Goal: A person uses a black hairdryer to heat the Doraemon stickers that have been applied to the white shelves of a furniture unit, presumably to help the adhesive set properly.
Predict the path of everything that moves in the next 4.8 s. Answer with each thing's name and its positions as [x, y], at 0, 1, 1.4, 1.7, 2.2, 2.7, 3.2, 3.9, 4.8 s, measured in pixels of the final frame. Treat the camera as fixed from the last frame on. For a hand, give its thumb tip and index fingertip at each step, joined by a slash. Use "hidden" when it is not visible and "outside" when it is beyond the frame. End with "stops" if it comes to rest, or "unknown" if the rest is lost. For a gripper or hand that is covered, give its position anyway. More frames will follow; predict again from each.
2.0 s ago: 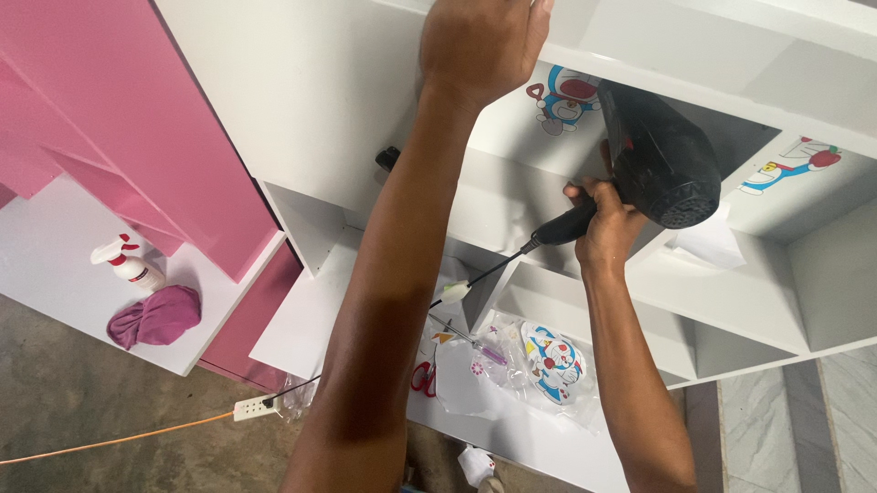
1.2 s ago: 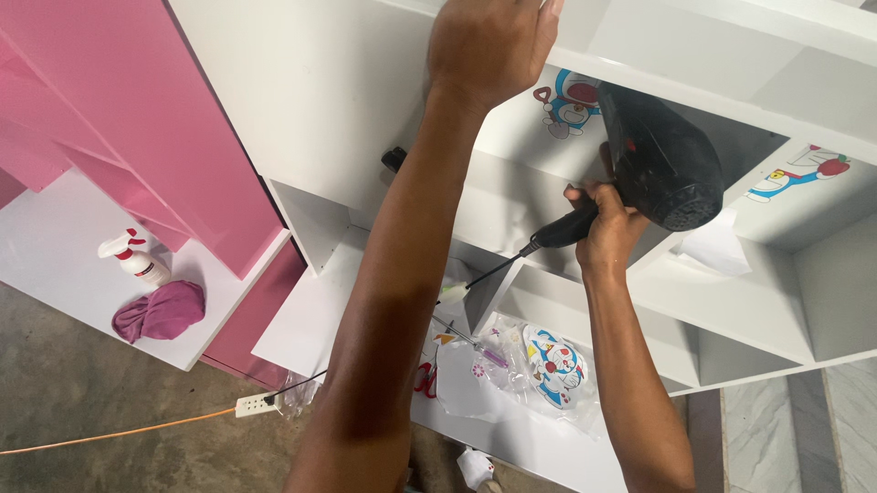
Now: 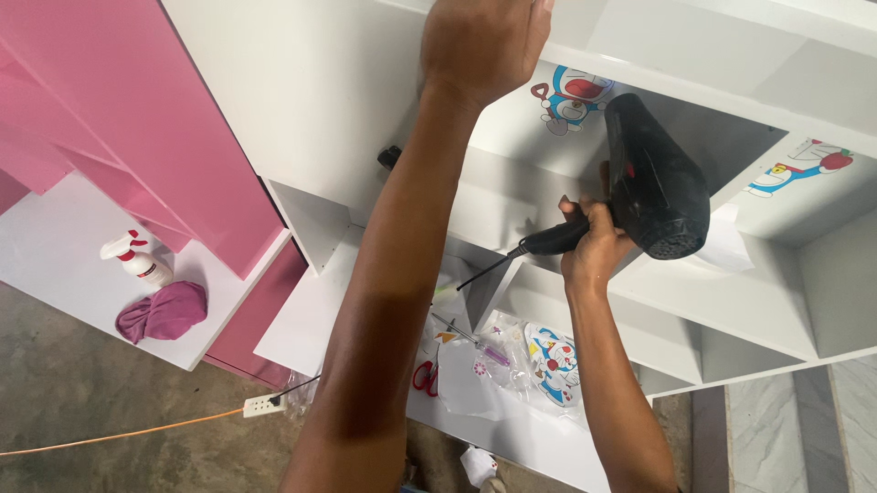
black hairdryer: [644, 185] [619, 205] [613, 206] [610, 214] [595, 216] [595, 223] [584, 223] [570, 222] [567, 221]
left hand: outside/[528, 11] outside/[518, 23] outside/[511, 36] outside/[524, 12] outside/[520, 13] outside/[516, 25] stops
right hand: [587, 212]/[599, 194] [567, 222]/[580, 214] [563, 223]/[580, 216] [560, 224]/[588, 209] [548, 229]/[574, 207] [552, 232]/[566, 211] [541, 226]/[558, 207] [528, 226]/[549, 210] [526, 226]/[549, 210]

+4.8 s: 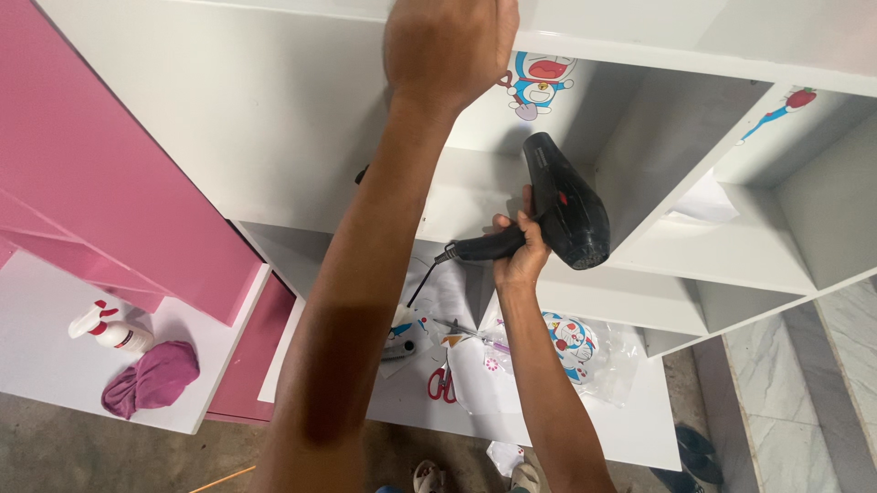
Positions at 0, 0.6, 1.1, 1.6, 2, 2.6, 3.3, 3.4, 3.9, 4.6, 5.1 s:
black hairdryer: [559, 207] [560, 199] [572, 185] [597, 170] [601, 167] [585, 192] [574, 190] [577, 185] [592, 160] [580, 177] [571, 184]
right hand: [519, 220]/[538, 199] [520, 215]/[527, 186] [526, 198]/[535, 171] [547, 189]/[561, 160] [551, 184]/[563, 152] [539, 205]/[548, 177] [529, 200]/[537, 178] [531, 197]/[541, 174] [543, 177]/[556, 150] [534, 191]/[543, 166] [527, 194]/[536, 175]

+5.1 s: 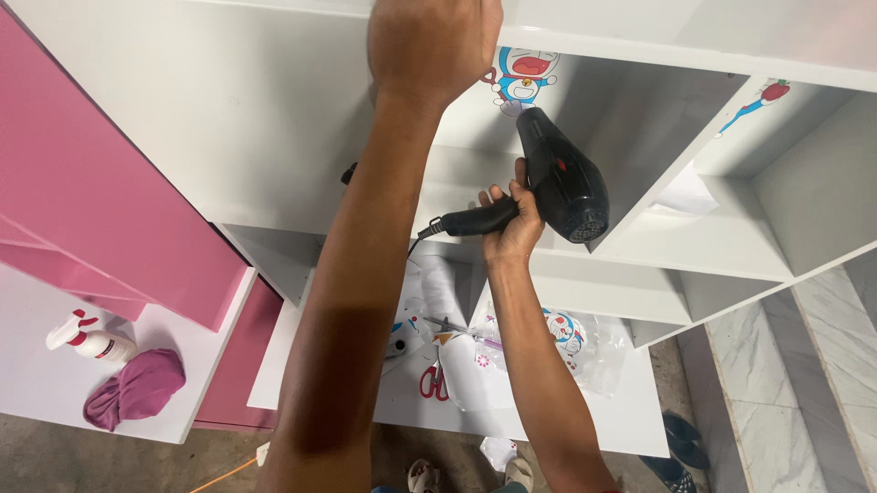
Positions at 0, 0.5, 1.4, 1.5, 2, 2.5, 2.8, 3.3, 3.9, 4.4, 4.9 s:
black hairdryer: [556, 179] [553, 169] [561, 157] [558, 163] [551, 177] [557, 156] [562, 147] [555, 159] [548, 175] [548, 164] [552, 150]
right hand: [513, 190]/[522, 171] [508, 183]/[523, 164] [518, 173]/[521, 143] [516, 177]/[521, 152] [509, 188]/[520, 171] [511, 174]/[525, 151] [518, 167]/[523, 138] [511, 176]/[515, 146] [506, 189]/[516, 172] [506, 181]/[512, 156] [507, 173]/[512, 139]

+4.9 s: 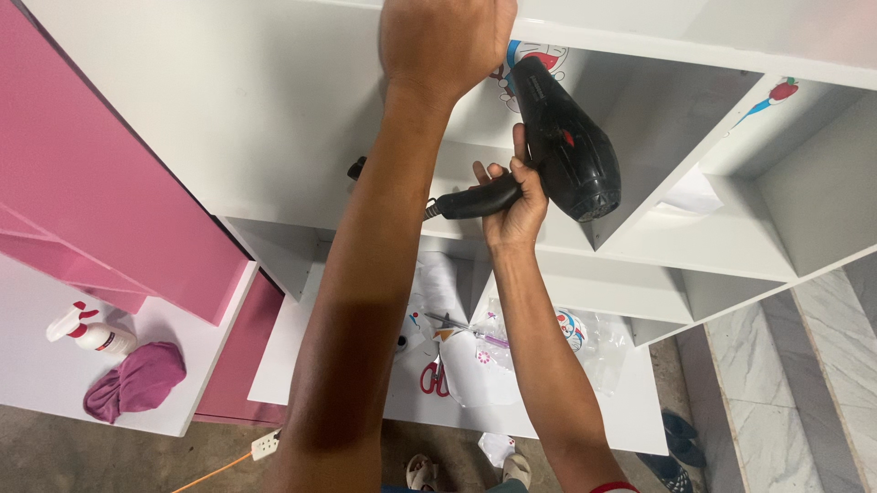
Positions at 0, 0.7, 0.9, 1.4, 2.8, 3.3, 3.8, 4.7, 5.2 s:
black hairdryer: [560, 147] [553, 164] [551, 167] [547, 163] [554, 157] [550, 165] [546, 170] [548, 155] [547, 160]
right hand: [514, 169]/[519, 135] [511, 181]/[518, 157] [508, 183]/[517, 161] [505, 180]/[512, 167] [511, 179]/[516, 147] [508, 182]/[513, 156] [506, 189]/[512, 169] [506, 179]/[508, 149] [505, 183]/[509, 158]

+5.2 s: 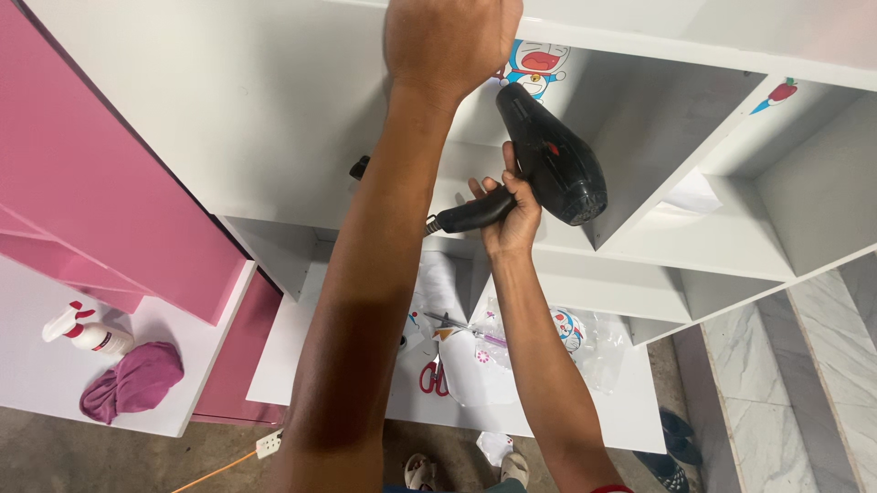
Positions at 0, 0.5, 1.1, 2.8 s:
black hairdryer: [548, 159] [561, 171] [548, 157] [553, 185]
right hand: [507, 182]/[510, 157] [519, 188]/[526, 166] [507, 180]/[513, 154] [518, 201]/[518, 174]

